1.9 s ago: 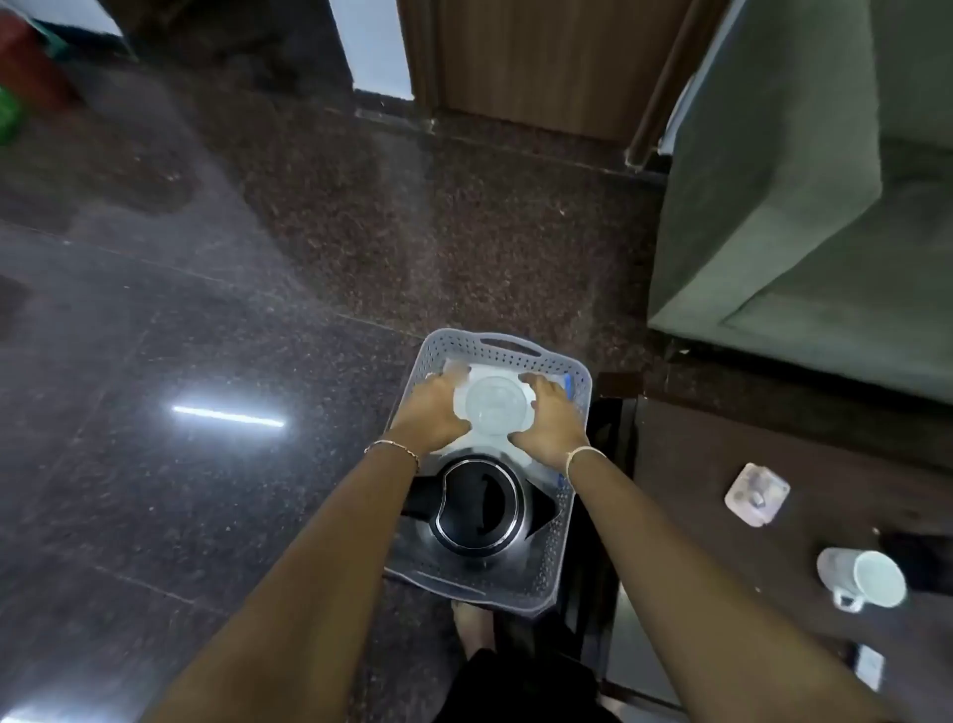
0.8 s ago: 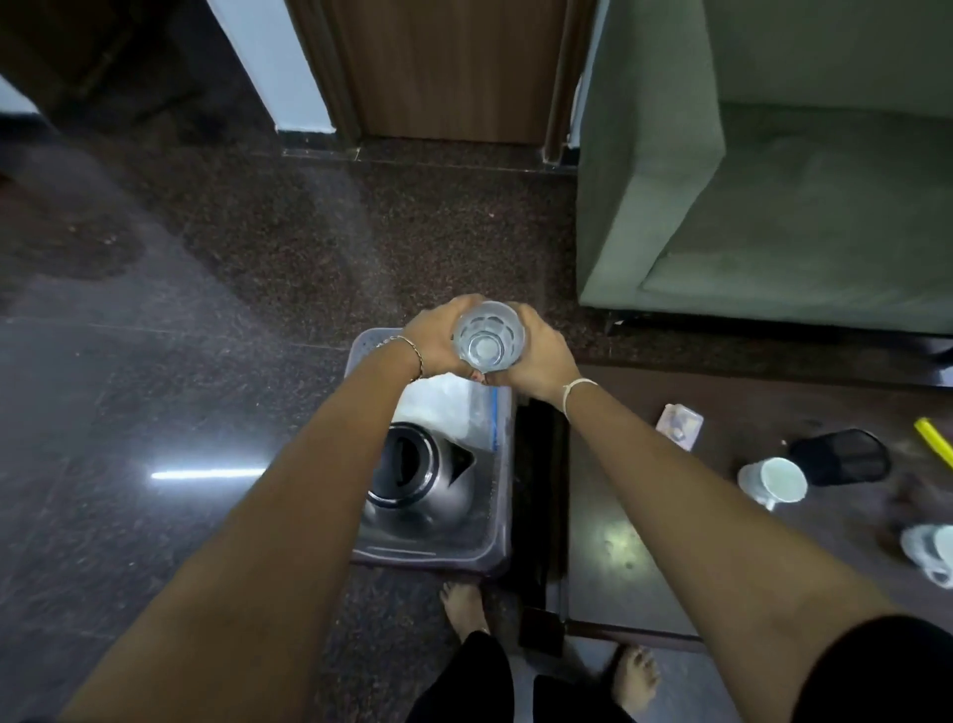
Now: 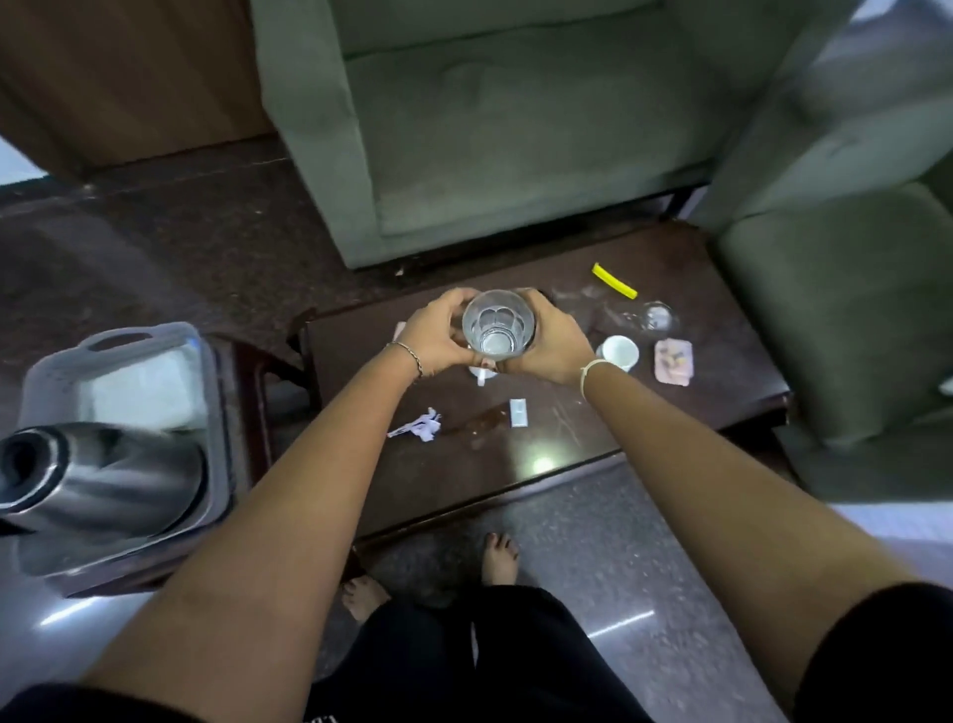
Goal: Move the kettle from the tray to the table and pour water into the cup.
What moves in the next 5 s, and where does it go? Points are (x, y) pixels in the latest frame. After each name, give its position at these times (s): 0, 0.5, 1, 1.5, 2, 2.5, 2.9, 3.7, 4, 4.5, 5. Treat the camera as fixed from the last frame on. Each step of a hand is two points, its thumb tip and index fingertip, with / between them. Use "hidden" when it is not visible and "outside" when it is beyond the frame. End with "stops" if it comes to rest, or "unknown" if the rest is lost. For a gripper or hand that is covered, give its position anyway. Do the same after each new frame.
clear drinking glass: (497, 326) (572, 374) stops
steel kettle with black handle: (97, 477) (97, 477) (97, 477) (97, 477) (97, 477) (97, 477) (97, 477) (81, 476) (92, 477) (91, 477) (67, 463)
left hand: (491, 369)/(481, 302) (571, 403)/(568, 350) (562, 402)/(566, 355) (553, 388)/(564, 343) (506, 375)/(502, 339) (257, 469)/(252, 443) outside outside outside outside/(4, 503) outside
right hand: (487, 366)/(503, 300) (563, 392)/(584, 357) (559, 395)/(583, 364) (555, 397)/(592, 352) (511, 382)/(528, 321) (284, 454)/(302, 385) (14, 561)/(17, 474) (5, 535)/outside (14, 534)/outside (1, 533)/(2, 454) outside

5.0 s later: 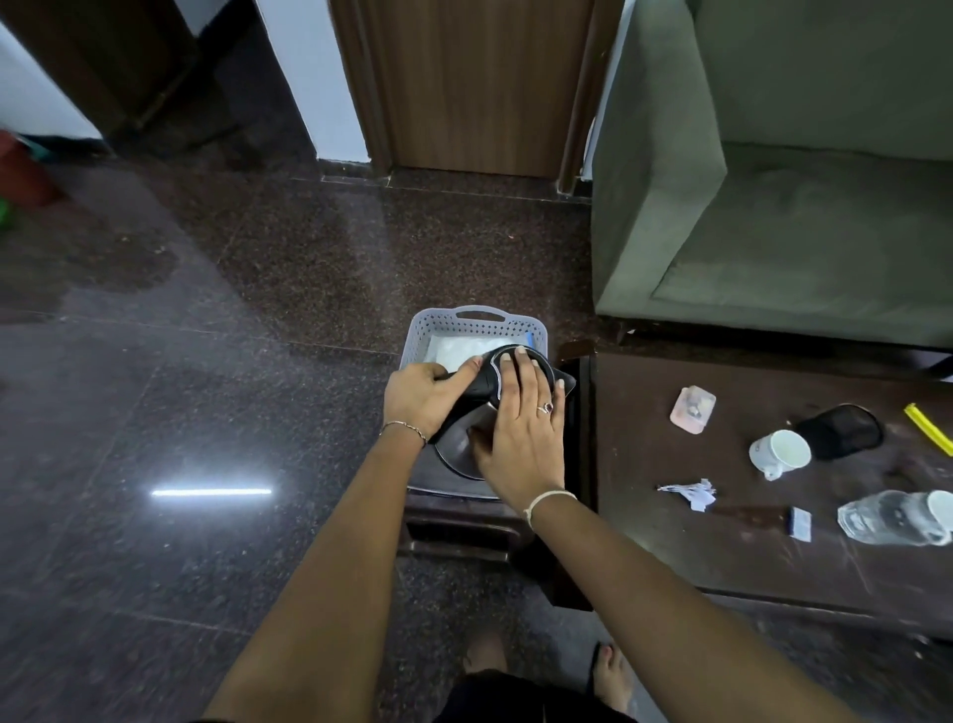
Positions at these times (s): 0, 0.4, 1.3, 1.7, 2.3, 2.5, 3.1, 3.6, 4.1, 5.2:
steel kettle with black handle: (484, 405) (566, 407) (846, 563) (846, 541) (853, 537) (851, 531) (850, 532) (846, 534) (839, 535) (835, 533)
left hand: (478, 358)/(439, 404) (601, 345)/(574, 396) outside outside/(891, 526) outside/(910, 517) outside/(912, 507) outside/(928, 503) outside/(929, 504) outside/(920, 502) outside/(914, 496)
right hand: (478, 431)/(511, 358) (582, 431)/(647, 347) (926, 583)/outside (923, 551)/outside (927, 525)/(945, 473) (931, 518)/(945, 468) (928, 509)/(936, 467) (923, 510)/(935, 470) stops

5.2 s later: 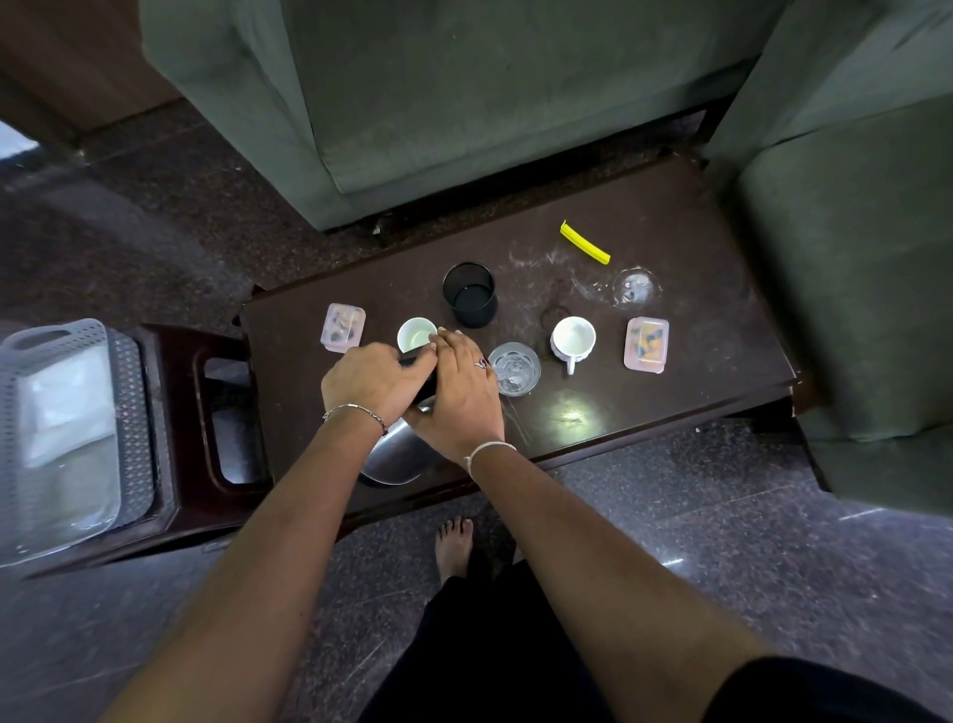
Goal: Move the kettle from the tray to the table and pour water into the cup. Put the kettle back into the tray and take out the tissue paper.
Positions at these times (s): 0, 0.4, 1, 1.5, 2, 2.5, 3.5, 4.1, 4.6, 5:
steel kettle with black handle: (407, 431) (410, 429) (411, 431) (406, 445) (376, 476) (179, 556) outside outside outside outside
left hand: (432, 345)/(399, 385) (436, 344)/(404, 381) (434, 347)/(402, 388) (410, 358)/(382, 412) (343, 384)/(332, 447) (114, 447)/(150, 501) outside outside outside outside
right hand: (402, 398)/(437, 340) (407, 396)/(441, 337) (406, 399)/(440, 342) (391, 411)/(422, 347) (347, 442)/(362, 364) (148, 510)/(144, 425) outside outside outside outside/(2, 435)

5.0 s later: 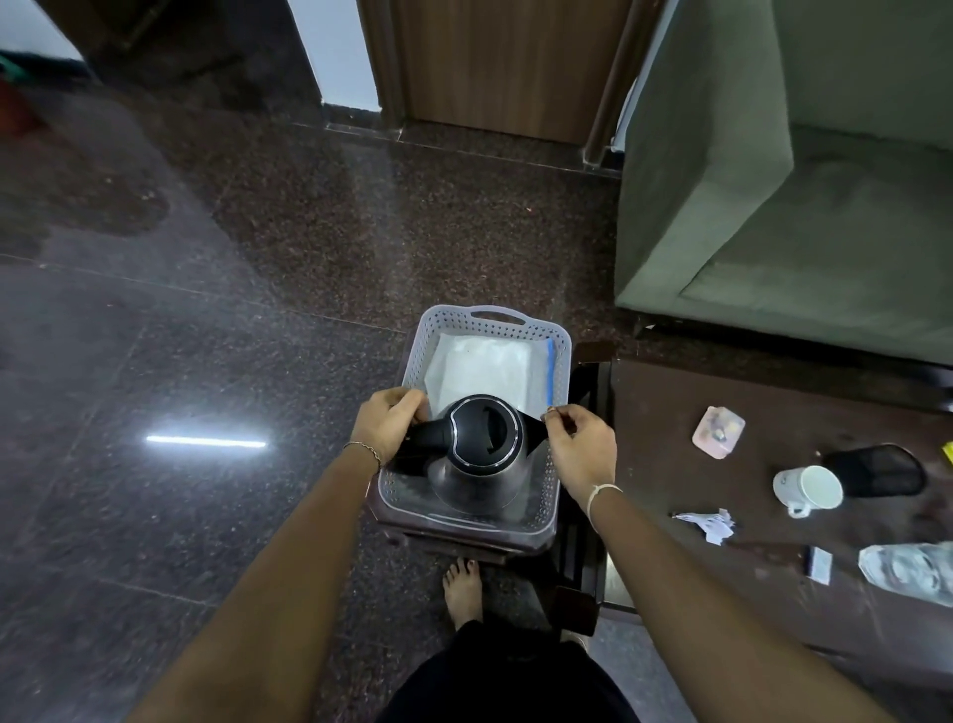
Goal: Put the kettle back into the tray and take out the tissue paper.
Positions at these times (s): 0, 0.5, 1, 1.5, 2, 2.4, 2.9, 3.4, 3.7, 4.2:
clear zip bag with blue seal: (490, 370) (490, 370) (497, 372) (490, 373) (488, 374) (479, 364) (478, 361) (477, 357) (477, 355) (529, 309)
left hand: (425, 397)/(430, 418) (528, 324)/(528, 337) (546, 375)/(535, 370) (540, 384)/(530, 376) (530, 381)/(529, 378) (517, 376)/(519, 370) (510, 379)/(513, 370) (510, 371)/(509, 368) (515, 362)/(513, 361) (536, 318)/(538, 323)
right hand: (551, 411)/(545, 415) (579, 381)/(574, 373) (567, 379)/(571, 368) (561, 384)/(568, 369) (563, 383)/(565, 370) (567, 387)/(560, 371) (566, 387)/(558, 374) (566, 392)/(560, 376) (563, 394)/(560, 376) (574, 342)/(564, 330)

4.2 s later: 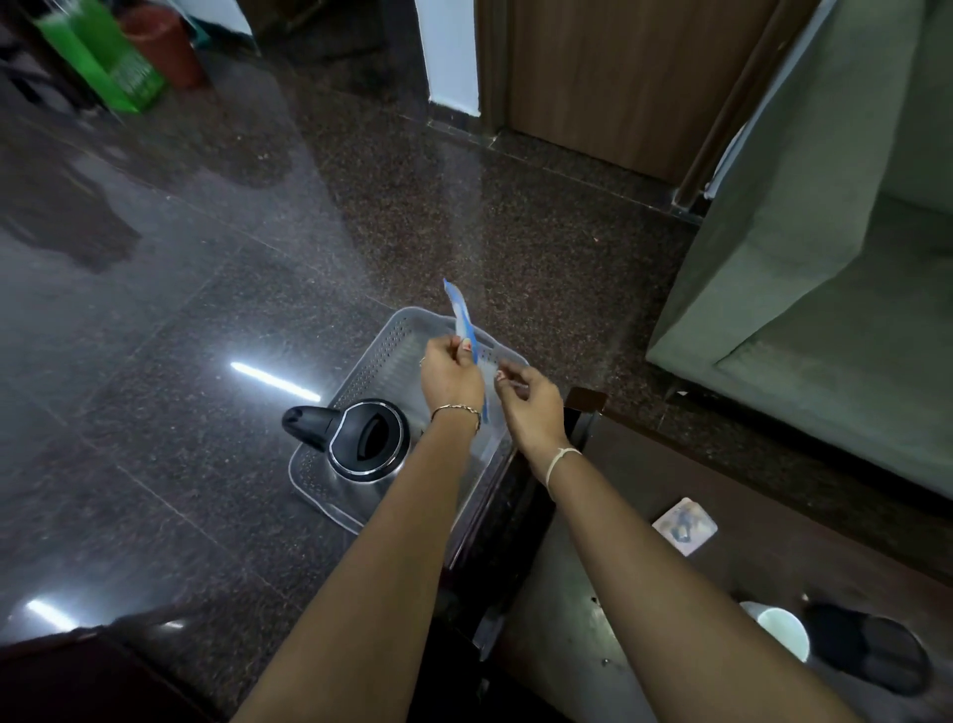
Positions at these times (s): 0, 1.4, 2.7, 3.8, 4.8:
clear zip bag with blue seal: (465, 331) (483, 499) (815, 361) (545, 355) (458, 340)
white tissue paper stack: hidden (407, 686) (945, 481) outside (541, 285)
left hand: (463, 341)/(464, 347) (398, 562)/(404, 580) (667, 356)/(667, 313) (436, 377)/(455, 373) (377, 314)/(390, 311)
right hand: (499, 377)/(498, 363) (616, 604)/(613, 507) outside outside (555, 328)/(564, 308)

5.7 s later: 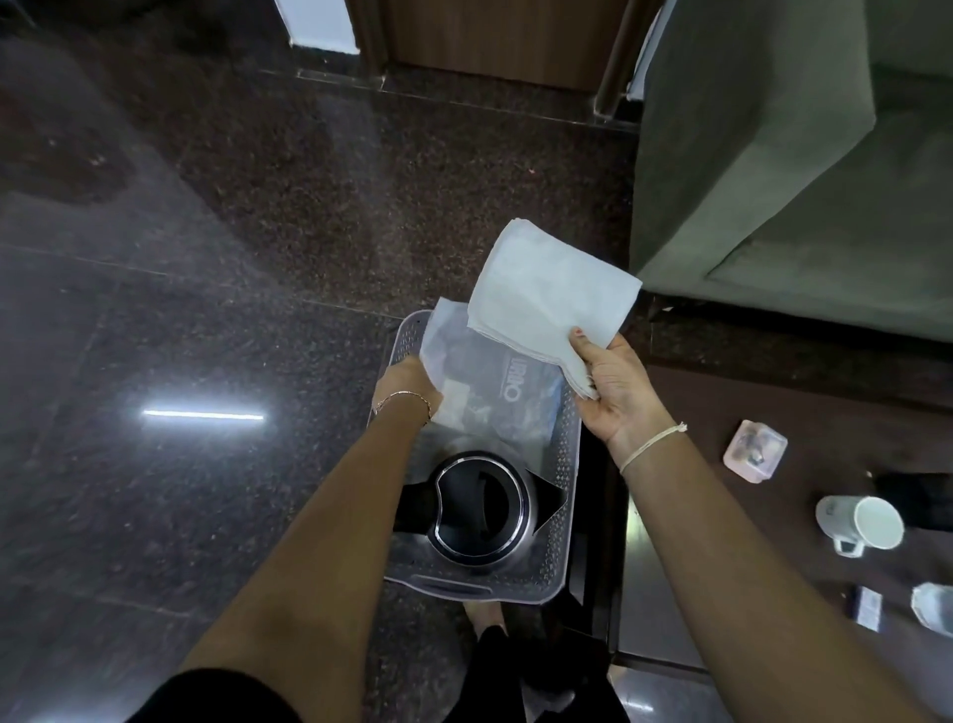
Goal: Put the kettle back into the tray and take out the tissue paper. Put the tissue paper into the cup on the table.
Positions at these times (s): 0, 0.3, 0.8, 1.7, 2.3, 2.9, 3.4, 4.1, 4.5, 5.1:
clear zip bag with blue seal: (491, 385) (482, 386) (482, 391) (461, 369) stops
white tissue paper stack: (549, 298) (548, 299) (535, 303) (926, 451) outside outside outside outside outside outside
left hand: (431, 394)/(419, 376) (416, 401)/(408, 387) (423, 400)/(405, 384) (850, 395)/(826, 397) outside outside outside outside outside outside
right hand: (566, 329)/(567, 309) (565, 327)/(565, 309) (552, 333)/(551, 316) outside outside outside outside outside outside outside

